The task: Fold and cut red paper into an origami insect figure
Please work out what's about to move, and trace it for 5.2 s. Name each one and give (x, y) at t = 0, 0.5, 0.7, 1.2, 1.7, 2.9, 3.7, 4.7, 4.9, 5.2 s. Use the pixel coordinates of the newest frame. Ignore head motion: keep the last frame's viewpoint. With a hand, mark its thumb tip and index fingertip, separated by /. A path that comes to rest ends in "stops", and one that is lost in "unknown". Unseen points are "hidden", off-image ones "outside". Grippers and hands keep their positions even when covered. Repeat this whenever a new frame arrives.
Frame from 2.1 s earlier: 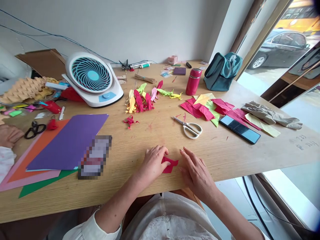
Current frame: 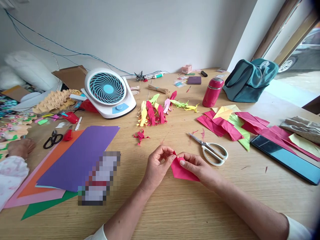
red folded origami paper: (182, 169) (180, 166) (180, 165) (179, 164) (178, 164) (181, 164) (179, 163) stops
left hand: (175, 155)/(173, 155) (174, 157)/(172, 155) (174, 157)/(172, 155) (173, 157)/(172, 155) (171, 158)/(173, 154) (172, 157)/(173, 156) (175, 161)/(176, 161) (176, 162)/(176, 162) (178, 163)/(175, 166) (173, 159)/(174, 161)

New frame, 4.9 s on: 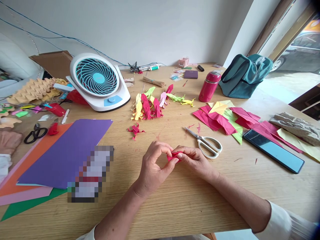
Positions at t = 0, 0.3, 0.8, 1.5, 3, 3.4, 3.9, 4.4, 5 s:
left hand: (176, 156)/(172, 159) (170, 152)/(171, 154) (174, 154)/(172, 154) (171, 152)/(172, 156) (174, 153)/(172, 157) (170, 151)/(169, 155) (170, 152)/(170, 154) stops
right hand: (177, 154)/(169, 158) (177, 153)/(169, 155) (178, 150)/(171, 149) (178, 152)/(170, 149) (177, 156)/(172, 147) (175, 155)/(173, 147) (174, 154)/(174, 150) (174, 156)/(173, 153) (171, 160)/(173, 162)

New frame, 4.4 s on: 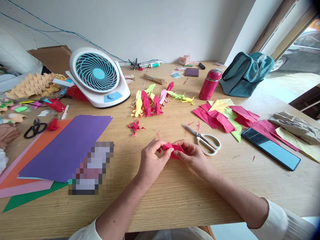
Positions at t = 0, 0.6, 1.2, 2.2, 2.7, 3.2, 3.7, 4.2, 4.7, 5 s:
red folded origami paper: (174, 150) (173, 155) (172, 152) (172, 153) (175, 152) (174, 152) (174, 153) (177, 159) (175, 155) (173, 155)
left hand: (170, 148)/(169, 151) (169, 150)/(169, 150) (173, 152)/(174, 149) (171, 153)/(174, 148) (175, 152)/(172, 153) (175, 151)/(171, 156) (174, 152)/(170, 157) (177, 158)/(178, 159) (176, 153)/(172, 155) (176, 155)/(174, 155)
right hand: (173, 152)/(172, 149) (170, 156)/(172, 158) (171, 156)/(168, 157) (172, 156)/(170, 158) (173, 154)/(174, 159) (171, 156)/(174, 160) (172, 154)/(175, 160) (178, 156)/(173, 157) (174, 155)/(175, 159) (172, 156)/(174, 160)

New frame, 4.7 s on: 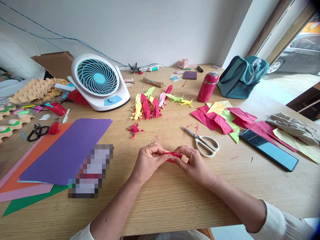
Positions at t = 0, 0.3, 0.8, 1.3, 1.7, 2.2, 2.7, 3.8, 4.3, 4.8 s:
left hand: (174, 155)/(170, 157) (175, 157)/(172, 157) (173, 154)/(166, 160) (172, 153)/(167, 162) (170, 148)/(168, 154) (172, 152)/(169, 156) (170, 148)/(167, 156) (171, 150)/(166, 155) (173, 153)/(169, 154) (172, 153)/(168, 156)
right hand: (172, 157)/(174, 160) (171, 158)/(172, 162) (170, 160)/(174, 165) (169, 163)/(173, 167) (170, 156)/(177, 160) (168, 158)/(175, 161) (168, 157)/(174, 162) (170, 157)/(173, 158) (169, 158)/(175, 160) (167, 162)/(169, 167)

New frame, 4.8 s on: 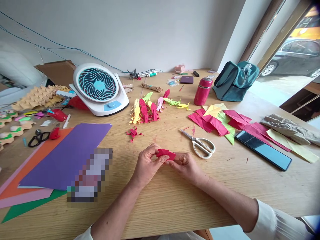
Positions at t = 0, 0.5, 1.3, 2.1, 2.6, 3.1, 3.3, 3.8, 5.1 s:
red folded origami paper: (166, 155) (162, 151) (165, 159) (169, 162) (167, 161) (167, 160) (168, 159) (169, 159) (167, 155)
left hand: (169, 155)/(165, 158) (165, 150)/(160, 155) (169, 156)/(164, 160) (175, 160)/(170, 164) (173, 157)/(170, 160) (173, 158)/(170, 160) (173, 158)/(171, 159) (173, 158)/(171, 157) (171, 154)/(165, 158)
right hand: (164, 164)/(166, 170) (162, 169)/(169, 176) (173, 149)/(177, 163) (168, 155)/(173, 158) (168, 157)/(170, 157) (169, 156)/(171, 157) (169, 156)/(171, 157) (170, 155)/(171, 156) (168, 159)/(170, 159)

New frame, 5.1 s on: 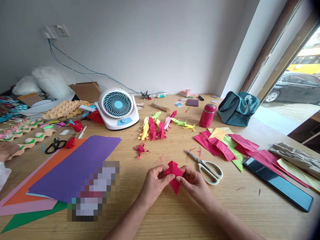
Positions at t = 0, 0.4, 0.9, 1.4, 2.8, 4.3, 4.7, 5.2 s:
red folded origami paper: (174, 175) (173, 175) (172, 170) (166, 174) (175, 173) (177, 177) (175, 179) (172, 173)
left hand: (179, 175)/(172, 179) (177, 173)/(172, 178) (174, 171)/(172, 171) (171, 175)/(168, 175) (173, 176)/(175, 177) (172, 172)/(175, 167) (169, 169)/(173, 170) (168, 167)/(169, 169)
right hand: (176, 180)/(177, 180) (175, 180)/(176, 183) (173, 181)/(176, 182) (182, 174)/(178, 173) (176, 176)/(179, 162) (182, 171)/(176, 168) (180, 184)/(173, 162) (174, 180)/(174, 174)

